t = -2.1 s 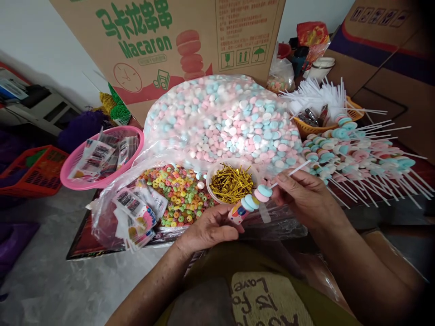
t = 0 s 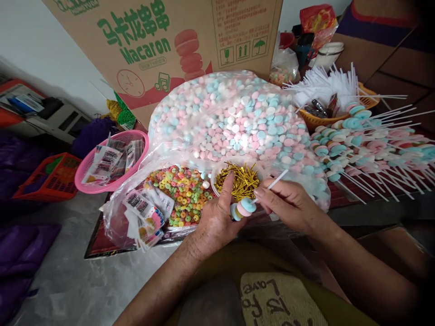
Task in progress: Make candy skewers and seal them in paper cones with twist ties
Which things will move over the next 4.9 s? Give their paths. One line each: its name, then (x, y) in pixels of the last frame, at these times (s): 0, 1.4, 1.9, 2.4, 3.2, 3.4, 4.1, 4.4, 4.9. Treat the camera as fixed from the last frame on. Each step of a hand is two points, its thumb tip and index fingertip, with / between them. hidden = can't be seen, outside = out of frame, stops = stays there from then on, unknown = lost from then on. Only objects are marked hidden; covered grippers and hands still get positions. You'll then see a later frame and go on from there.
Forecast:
pastel marshmallow skewer: (243, 209) (243, 210) (245, 220) (239, 212) (225, 220) (224, 237) (223, 230) (220, 243) (223, 238)
clear printed candy wrapper: (235, 214) (226, 214) (241, 222) (231, 216) (225, 219) (226, 235) (225, 227) (221, 240) (223, 236)
left hand: (244, 216)/(227, 174) (244, 224)/(238, 219) (271, 245)/(258, 231) (242, 230)/(241, 221) (247, 219)/(241, 224) (237, 222)/(243, 225) (224, 203)/(230, 209) (229, 219)/(236, 234) (239, 226)/(243, 232)
right hand: (258, 189)/(273, 209) (282, 198)/(288, 215) (257, 205)/(266, 220) (263, 199)/(273, 214) (244, 196)/(246, 203) (244, 195)/(255, 209) (235, 200)/(248, 214) (240, 190)/(247, 205) (229, 211)/(235, 221)

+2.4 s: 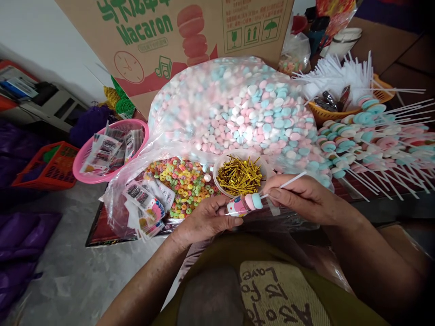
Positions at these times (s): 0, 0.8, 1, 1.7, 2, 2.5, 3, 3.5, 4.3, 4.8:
pastel marshmallow skewer: (243, 206) (228, 214) (227, 230) (226, 223) (223, 236) (225, 231) (213, 241) (210, 214) (213, 217) (221, 216)
clear printed candy wrapper: (235, 209) (228, 212) (229, 228) (228, 220) (224, 233) (225, 229) (215, 241) (212, 212) (213, 216) (222, 214)
left hand: (246, 224)/(244, 214) (251, 213)/(244, 218) (241, 215)/(246, 218) (228, 196)/(233, 202) (233, 213)/(238, 228) (242, 220)/(245, 225) (239, 235)/(235, 250) (221, 211)/(224, 218) (218, 197)/(220, 199) (228, 193)/(231, 192)
right hand: (270, 194)/(279, 209) (249, 190)/(250, 197) (249, 188)/(259, 203) (239, 194)/(251, 208) (245, 184)/(251, 199) (232, 204)/(237, 214) (235, 230)/(232, 229) (246, 184)/(250, 191) (240, 172)/(237, 174) unknown

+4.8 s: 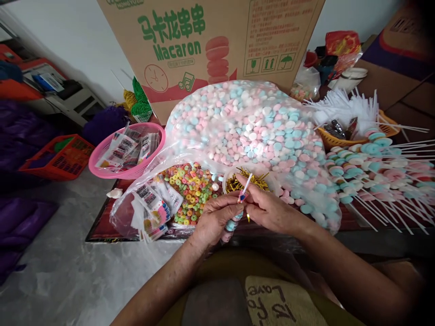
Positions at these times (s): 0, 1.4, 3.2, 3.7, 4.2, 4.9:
pastel marshmallow skewer: (231, 225) (229, 248) (196, 186) hidden hidden hidden
clear printed candy wrapper: (232, 224) (230, 245) (196, 191) hidden hidden hidden
gold twist tie: hidden (236, 221) (190, 219) hidden hidden hidden
left hand: (241, 204)/(241, 203) (235, 219)/(237, 223) (212, 220)/(219, 220) (237, 227)/(238, 232) (92, 210)/(97, 206) (67, 203)/(75, 198)

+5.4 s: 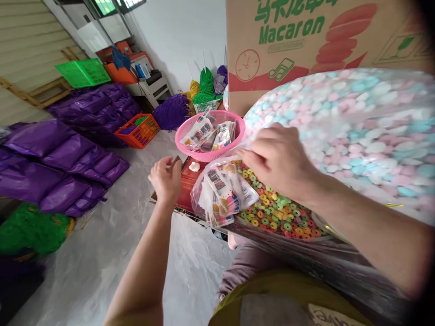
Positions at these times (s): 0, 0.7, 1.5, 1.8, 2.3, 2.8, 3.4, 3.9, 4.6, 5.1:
pastel marshmallow skewer: hidden hidden hidden hidden hidden hidden hidden hidden (430, 283) (409, 279)
clear printed candy wrapper: hidden hidden (208, 223) (212, 209) (275, 214) (370, 252) (403, 253) (389, 234) (399, 288) (381, 272)
left hand: (185, 165)/(180, 161) (222, 193)/(228, 181) (220, 211)/(216, 193) (215, 223)/(204, 206) (295, 213)/(288, 210) (366, 260)/(348, 264) (397, 260)/(391, 264) (371, 244)/(392, 236) (431, 325)/(405, 280) (412, 300)/(395, 263)
right hand: (237, 154)/(248, 166) (317, 236)/(305, 237) (273, 232)/(265, 231) (268, 232)/(260, 233) (303, 223)/(295, 222) (390, 265)/(383, 256) outside unknown

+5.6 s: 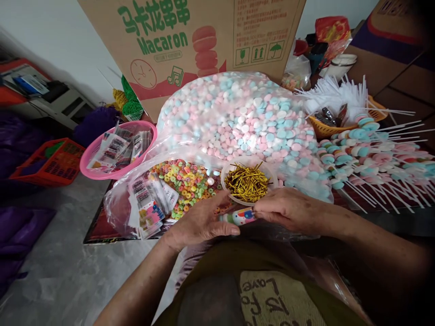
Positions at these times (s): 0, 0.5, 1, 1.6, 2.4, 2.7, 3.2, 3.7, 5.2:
pastel marshmallow skewer: (235, 218) (221, 229) (216, 240) (207, 235) (219, 213) (222, 213) (217, 217) (217, 220) (240, 173)
clear printed candy wrapper: (238, 217) (222, 228) (215, 241) (213, 233) (219, 211) (222, 212) (217, 216) (218, 218) (240, 176)
gold twist tie: hidden hidden hidden hidden (225, 188) (227, 189) (210, 190) (213, 193) hidden
left hand: (246, 232)/(245, 201) (239, 213)/(238, 227) (233, 217)/(231, 231) (215, 234)/(220, 231) (225, 191)/(227, 193) (226, 196)/(225, 191) (224, 194)/(227, 200) (222, 201)/(224, 208) (252, 216)/(253, 217)
right hand: (256, 213)/(268, 223) (250, 192)/(242, 177) (236, 215)/(223, 208) (231, 217)/(238, 230) (238, 191)/(225, 187) (232, 193)/(228, 173) (228, 198)/(211, 193) (228, 201)/(223, 197) (244, 209)/(244, 201)

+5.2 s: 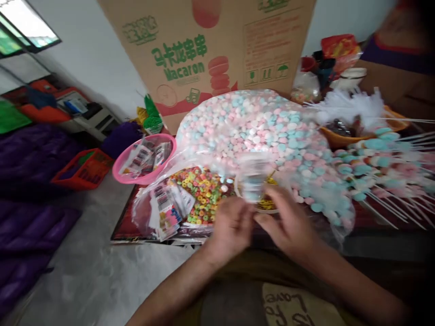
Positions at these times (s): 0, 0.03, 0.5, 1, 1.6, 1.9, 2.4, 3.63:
pastel marshmallow skewer: (252, 178) (281, 187) hidden hidden hidden hidden hidden hidden
clear printed candy wrapper: (252, 181) (280, 189) hidden hidden hidden hidden hidden hidden
clear printed candy wrapper: hidden hidden (167, 212) (181, 194) (274, 219) (280, 206) (272, 202) (250, 194)
left hand: (264, 218)/(265, 220) (280, 225)/(277, 231) (168, 208)/(172, 201) (192, 198)/(195, 196) (274, 216)/(268, 224) (273, 206)/(270, 210) (268, 199)/(265, 209) (241, 197)/(247, 191)
right hand: (256, 211)/(257, 204) (266, 216)/(265, 200) unknown

